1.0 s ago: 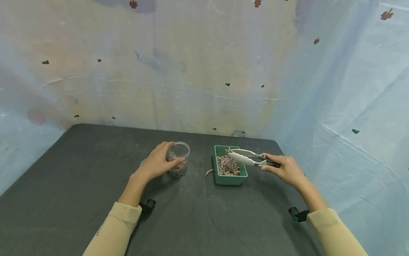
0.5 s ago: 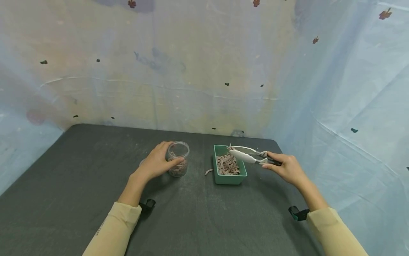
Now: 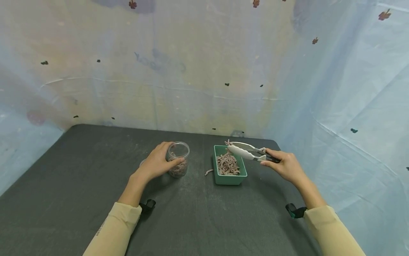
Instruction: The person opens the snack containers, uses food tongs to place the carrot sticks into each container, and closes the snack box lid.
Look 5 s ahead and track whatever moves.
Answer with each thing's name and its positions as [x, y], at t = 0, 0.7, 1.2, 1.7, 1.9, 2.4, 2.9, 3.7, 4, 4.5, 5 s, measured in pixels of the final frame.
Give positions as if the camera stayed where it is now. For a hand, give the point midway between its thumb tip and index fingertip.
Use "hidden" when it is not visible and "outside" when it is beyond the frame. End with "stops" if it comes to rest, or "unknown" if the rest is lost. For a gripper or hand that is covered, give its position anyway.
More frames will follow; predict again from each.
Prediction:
white and metal food tongs: [254, 153] [244, 148] [235, 144] [226, 140] [221, 139] [210, 140] [204, 146] [206, 144] [219, 141] [240, 151] [247, 159]
bunch of brownish snack sticks: [228, 144] [218, 141] [207, 139] [198, 136] [193, 136] [181, 138] [176, 148] [178, 156] hidden hidden hidden
right hand: [261, 157] [252, 152] [242, 148] [233, 143] [228, 142] [216, 142] [210, 146] [213, 145] [223, 144] [244, 152] [249, 158]

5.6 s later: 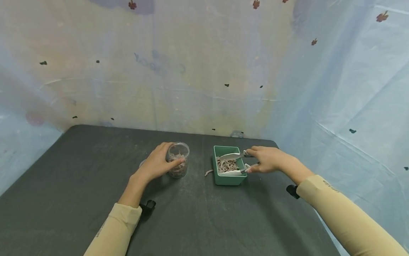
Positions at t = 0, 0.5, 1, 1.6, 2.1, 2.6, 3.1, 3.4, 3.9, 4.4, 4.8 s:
white and metal food tongs: [243, 162] [244, 164] [244, 163] [246, 164] [246, 163] [248, 161] [249, 157] [249, 153] [247, 149] [241, 145] [235, 142]
bunch of brownish snack sticks with a curled piece: hidden hidden [223, 163] [222, 161] [222, 158] [224, 153] [225, 146] [225, 142] [223, 137] [216, 134] [210, 132]
right hand: [244, 161] [245, 165] [246, 164] [248, 166] [250, 166] [251, 164] [252, 159] [251, 157] [251, 152] [245, 148] [239, 145]

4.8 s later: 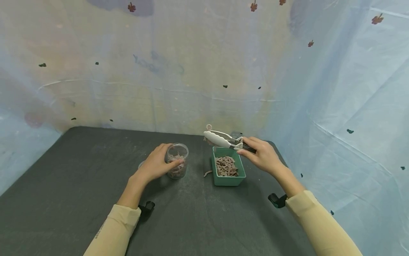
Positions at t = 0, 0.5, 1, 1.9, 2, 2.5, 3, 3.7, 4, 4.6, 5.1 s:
white and metal food tongs: [233, 143] [224, 142] [213, 141] [201, 144] [201, 144] [200, 148] [201, 149] [210, 149] [217, 153] [217, 158] [213, 152]
bunch of brownish snack sticks with a curled piece: [208, 133] [198, 132] [186, 132] [175, 136] [175, 137] [174, 141] [174, 143] [179, 155] [179, 155] [181, 155] [179, 152]
right hand: [238, 146] [228, 144] [217, 144] [205, 146] [206, 147] [204, 150] [205, 151] [214, 151] [222, 156] [222, 160] [218, 156]

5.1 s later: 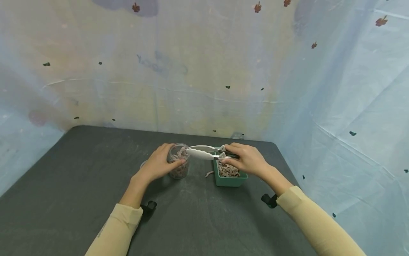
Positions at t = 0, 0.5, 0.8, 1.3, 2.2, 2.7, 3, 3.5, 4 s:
white and metal food tongs: [216, 153] [209, 152] [214, 150] [236, 146] [266, 157] [271, 167] [270, 170] stops
right hand: [220, 157] [213, 155] [220, 153] [238, 151] [261, 161] [265, 170] [266, 175] [268, 172] [269, 160]

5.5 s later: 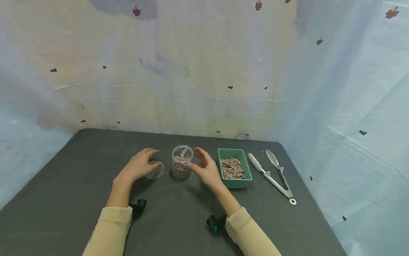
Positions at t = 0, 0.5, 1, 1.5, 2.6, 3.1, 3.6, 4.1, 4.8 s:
clear round plastic lid: [155, 170] [155, 170] [156, 167] [158, 150] [179, 148] [182, 150] stops
left hand: [156, 158] [156, 170] [157, 167] [159, 149] [179, 149] [183, 151] [183, 153] stops

